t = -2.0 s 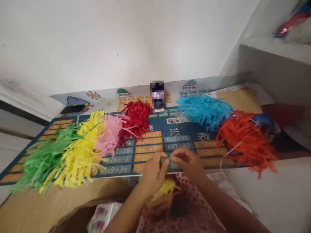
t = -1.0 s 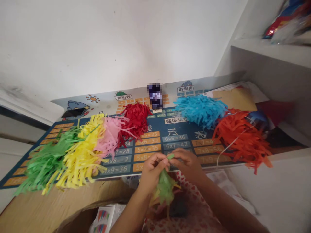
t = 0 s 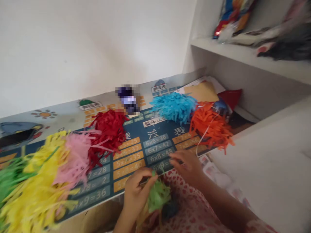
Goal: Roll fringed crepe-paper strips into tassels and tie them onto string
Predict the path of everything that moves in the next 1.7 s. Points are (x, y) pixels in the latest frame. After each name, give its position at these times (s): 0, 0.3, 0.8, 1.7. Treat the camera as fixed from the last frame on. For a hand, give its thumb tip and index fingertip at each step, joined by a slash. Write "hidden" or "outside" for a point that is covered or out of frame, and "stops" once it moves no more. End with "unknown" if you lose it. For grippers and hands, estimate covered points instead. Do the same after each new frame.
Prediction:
multicolored crepe-paper tassel bunch: (157, 195) (162, 197) (165, 199) (148, 208)
white string: (203, 137) (206, 132) (194, 135) (183, 162)
left hand: (155, 175)/(154, 178) (162, 177)/(164, 179) (169, 176)/(173, 181) (140, 193)/(144, 196)
right hand: (173, 158)/(170, 156) (196, 144)/(200, 147) (187, 157)/(186, 160) (226, 123)/(225, 126)

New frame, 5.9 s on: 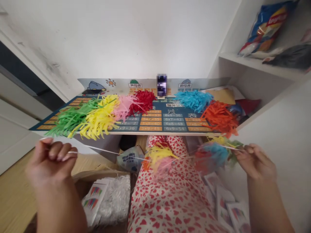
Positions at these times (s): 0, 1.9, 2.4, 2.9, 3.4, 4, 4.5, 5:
multicolored crepe-paper tassel bunch: (214, 154) (153, 169) (159, 176) (168, 177) (162, 176) (159, 167) (155, 167) (158, 164)
white string: (107, 151) (239, 85) hidden hidden hidden (155, 157) (151, 155) (154, 157)
left hand: (47, 139)/(59, 144) (170, 145)/(165, 154) (172, 163)/(167, 166) (183, 168)/(178, 172) (172, 167)/(174, 163) (154, 164)/(153, 164) (155, 161)/(146, 164) (156, 158)/(155, 163)

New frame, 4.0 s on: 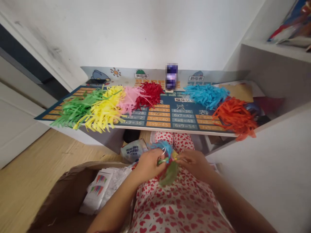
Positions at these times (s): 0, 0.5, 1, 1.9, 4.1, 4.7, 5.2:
multicolored crepe-paper tassel bunch: (168, 166) (166, 166) (169, 163) (163, 171) (163, 166) (164, 165) (166, 162)
white string: (163, 154) (161, 153) (164, 155) (155, 148) (144, 178) (122, 156) (188, 177)
left hand: (163, 162)/(162, 162) (166, 159)/(155, 162) (166, 157)/(164, 161) (159, 150)/(155, 155) (134, 179)/(131, 190) (100, 154)/(105, 162) (188, 193)/(177, 201)
right hand: (176, 160)/(175, 161) (176, 151)/(174, 151) (180, 152)/(179, 152) (179, 158)/(178, 157) (228, 186)/(224, 185) (202, 154)/(198, 161) (196, 140)/(197, 151)

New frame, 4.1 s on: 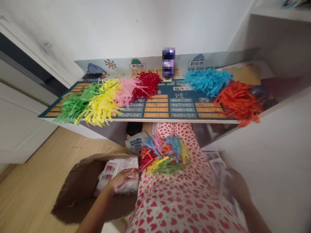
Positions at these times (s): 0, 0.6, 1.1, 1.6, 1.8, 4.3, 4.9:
multicolored crepe-paper tassel bunch: (163, 155) (161, 154) (161, 151) (218, 144) (233, 153) (181, 170) (183, 173)
white string: (145, 167) (118, 147) (183, 164) (202, 169) (230, 155) (202, 142) (190, 153)
left hand: (135, 168)/(134, 178) (98, 146)/(104, 153) (183, 179)/(174, 186) (125, 174)/(126, 171) (166, 143)/(170, 139) (198, 139)/(194, 145) (187, 146)/(189, 149)
right hand: (228, 172)/(224, 170) (200, 141)/(195, 149) (190, 128)/(192, 138) (257, 119)/(259, 136) (253, 113)/(252, 134) unknown

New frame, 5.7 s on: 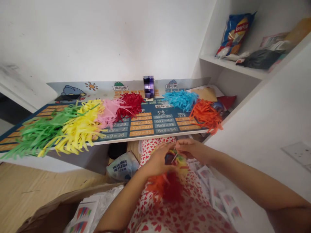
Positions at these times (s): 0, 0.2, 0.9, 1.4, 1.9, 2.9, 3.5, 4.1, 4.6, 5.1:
multicolored crepe-paper tassel bunch: (169, 178) (170, 176) (173, 181) (164, 181) (150, 157) (170, 171) (164, 159) (172, 160) (178, 170) (166, 159)
white string: (175, 157) (173, 152) (176, 152) (179, 151) (176, 144) hidden hidden hidden hidden hidden
left hand: (178, 167)/(175, 144) (175, 161)/(171, 147) (184, 165)/(178, 161) (177, 158)/(176, 156) (171, 148)/(173, 145) (181, 159)/(170, 133) (168, 157)/(164, 147) (175, 167)/(164, 148) (168, 174)/(166, 140) unknown
right hand: (174, 147)/(179, 152) (173, 143)/(178, 149) (180, 157)/(186, 161) (181, 151)/(189, 154) (177, 147)/(176, 146) (168, 154)/(166, 152) (165, 153)/(163, 145) (166, 160)/(164, 150) unknown

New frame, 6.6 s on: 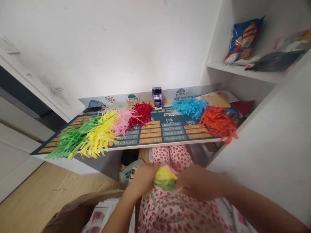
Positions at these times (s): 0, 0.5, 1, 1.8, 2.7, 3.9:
multicolored crepe-paper tassel bunch: (164, 177) (158, 161) (159, 161) (177, 187) (160, 159) (170, 158)
white string: hidden (167, 169) (166, 165) (167, 172) (159, 163) (169, 158)
left hand: (155, 176)/(159, 172) (157, 165)/(155, 153) (156, 164)/(159, 154) (166, 179)/(171, 175) (163, 163)/(163, 155) (174, 159)/(176, 155)
right hand: (182, 188)/(186, 192) (175, 177)/(178, 182) (178, 170)/(177, 174) (169, 165)/(170, 168) (166, 156)/(168, 163) (173, 148)/(167, 147)

